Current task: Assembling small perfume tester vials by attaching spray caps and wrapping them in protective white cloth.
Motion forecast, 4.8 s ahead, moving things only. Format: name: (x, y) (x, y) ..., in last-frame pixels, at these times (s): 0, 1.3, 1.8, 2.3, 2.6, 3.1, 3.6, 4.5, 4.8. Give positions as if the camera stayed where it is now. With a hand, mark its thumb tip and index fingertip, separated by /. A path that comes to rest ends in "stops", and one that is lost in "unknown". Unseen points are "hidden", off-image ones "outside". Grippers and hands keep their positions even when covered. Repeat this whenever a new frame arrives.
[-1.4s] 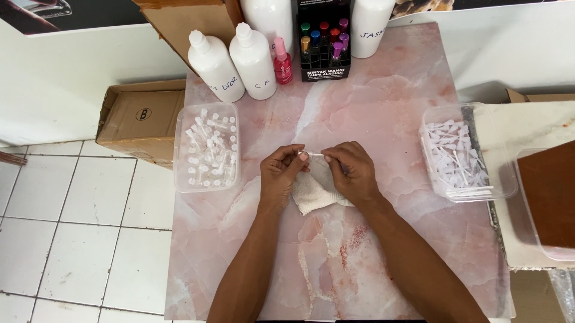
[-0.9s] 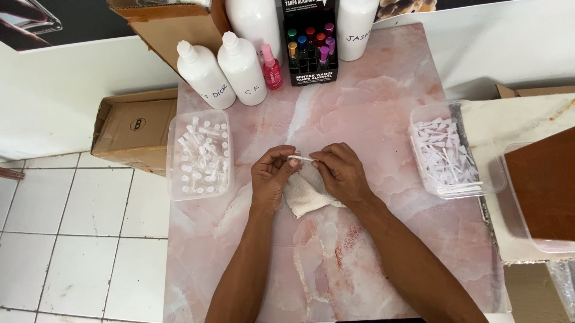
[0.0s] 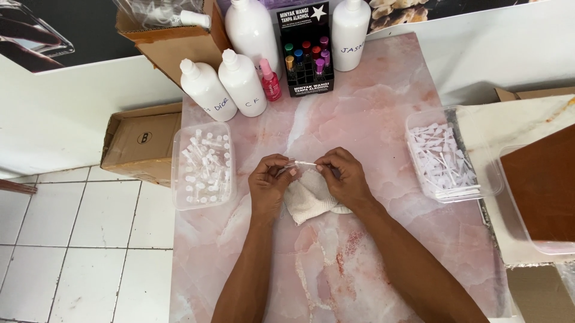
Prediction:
small clear glass vial: (287, 166) (289, 167) (292, 170) (300, 173) (301, 173) (298, 173) stops
left hand: (298, 168)/(288, 164) (297, 170)/(294, 162) (303, 172)/(297, 169) (309, 178)/(306, 164) (310, 177)/(306, 165) (291, 167)/(302, 162) (297, 169)/(302, 159) (305, 176)/(302, 167) (305, 174)/(300, 166)
right hand: (319, 165)/(315, 165) (323, 161)/(317, 162) (323, 161)/(320, 159) (322, 159)/(322, 156) (323, 159)/(323, 155) (318, 166)/(317, 164) (317, 169)/(312, 169) (317, 171)/(314, 169) (316, 170)/(317, 164)

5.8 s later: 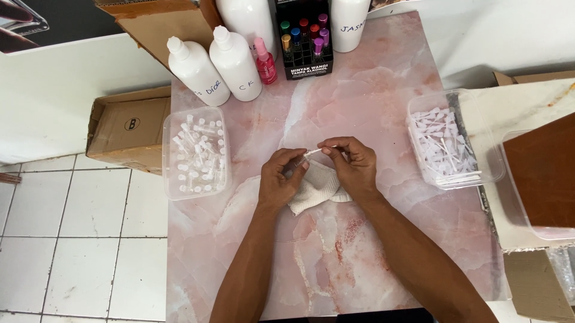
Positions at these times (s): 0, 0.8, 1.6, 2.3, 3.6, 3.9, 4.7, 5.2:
thin white plastic stick: (314, 151) (311, 157) (308, 157) (333, 130) (351, 136) stops
small clear glass vial: (300, 158) (298, 163) (296, 161) (279, 148) (293, 153) (285, 151) stops
white cloth: (315, 188) (315, 188) (315, 188) (315, 188) (310, 162) (305, 173) (307, 181) (308, 191)
left hand: (308, 163)/(307, 152) (309, 167)/(303, 156) (302, 160)/(305, 151) (289, 153)/(283, 145) (302, 160)/(298, 149) (290, 156)/(285, 146) (296, 158)/(286, 142) (292, 157)/(291, 154)
right hand: (321, 147)/(324, 145) (314, 153)/(320, 149) (318, 153)/(315, 153) (344, 134)/(344, 133) (311, 163)/(311, 162) (297, 182)/(302, 172) (302, 180)/(310, 186) (320, 173)/(329, 182)

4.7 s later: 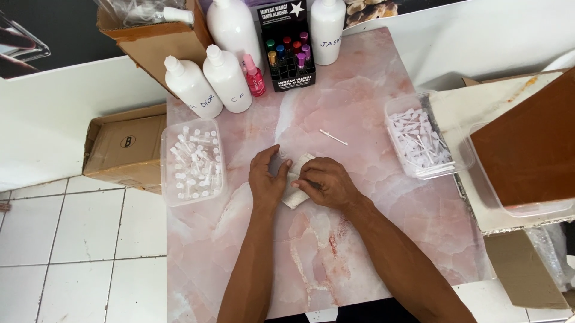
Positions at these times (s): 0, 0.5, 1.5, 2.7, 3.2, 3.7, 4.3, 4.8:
small clear glass vial: (281, 157) (280, 156) hidden (287, 137) (288, 136) (290, 134) (293, 141) (294, 136)
left hand: (288, 161)/(278, 147) (284, 158)/(283, 156) (401, 139)/(408, 134) (289, 136)/(286, 133) (291, 135)/(294, 133) stops
right hand: (295, 180)/(302, 185) (310, 169)/(319, 177) (410, 141)/(408, 142) (298, 136)/(297, 129) (296, 130)/(293, 122) (291, 136)/(291, 122) (291, 136)/(293, 132) (292, 133)/(292, 126)

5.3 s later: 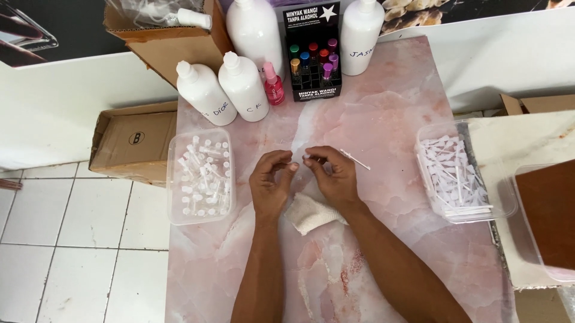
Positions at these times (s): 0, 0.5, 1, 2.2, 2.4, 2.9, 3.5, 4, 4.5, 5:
left hand: (297, 162)/(291, 151) (288, 157)/(283, 153) (289, 157)/(284, 153) (302, 163)/(301, 160) (299, 165)/(303, 157) (300, 173)/(304, 164) (310, 211)/(312, 206) (311, 210)/(312, 199) (308, 215)/(313, 207) (308, 228)/(313, 222)
right hand: (303, 160)/(305, 151) (294, 178)/(297, 157) (302, 172)/(295, 158) (304, 174)/(297, 163) (307, 172)/(298, 160) (305, 176)/(301, 166) (313, 210)/(310, 203) (312, 212)/(309, 205) (312, 213)/(309, 205) (314, 228)/(310, 219)

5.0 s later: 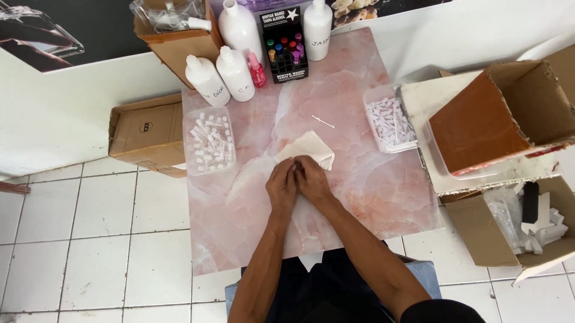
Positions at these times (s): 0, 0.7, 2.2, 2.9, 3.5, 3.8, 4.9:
left hand: (291, 165)/(294, 160) (293, 148)/(293, 139) (302, 155)/(301, 145) (299, 147)/(297, 140) (301, 149)/(298, 140) (303, 148)/(299, 139) (300, 148)/(300, 145)
right hand: (296, 169)/(292, 161) (294, 152)/(291, 144) (303, 148)/(296, 143) (300, 141)/(294, 136) (305, 137)/(296, 132) (302, 140)/(293, 136) (299, 143)/(295, 144)

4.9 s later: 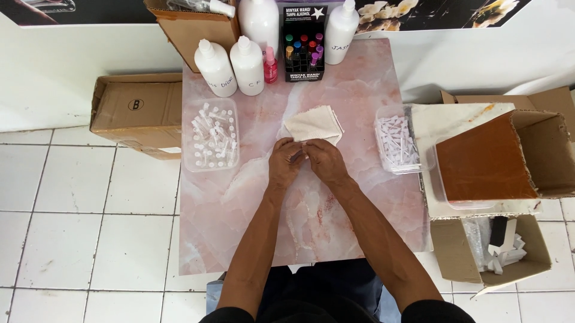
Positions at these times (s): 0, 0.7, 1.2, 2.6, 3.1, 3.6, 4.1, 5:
left hand: (306, 154)/(307, 151) (304, 153)/(307, 148) (305, 152)/(307, 148) (299, 153)/(301, 148) (299, 153)/(303, 148) (300, 152)/(300, 145) (301, 150)/(297, 140) (296, 144)/(296, 142)
right hand: (306, 149)/(302, 149) (306, 147)/(302, 146) (305, 147)/(302, 146) (302, 149)/(298, 149) (301, 147)/(298, 149) (302, 148)/(297, 146) (300, 154)/(298, 144) (297, 156)/(295, 148)

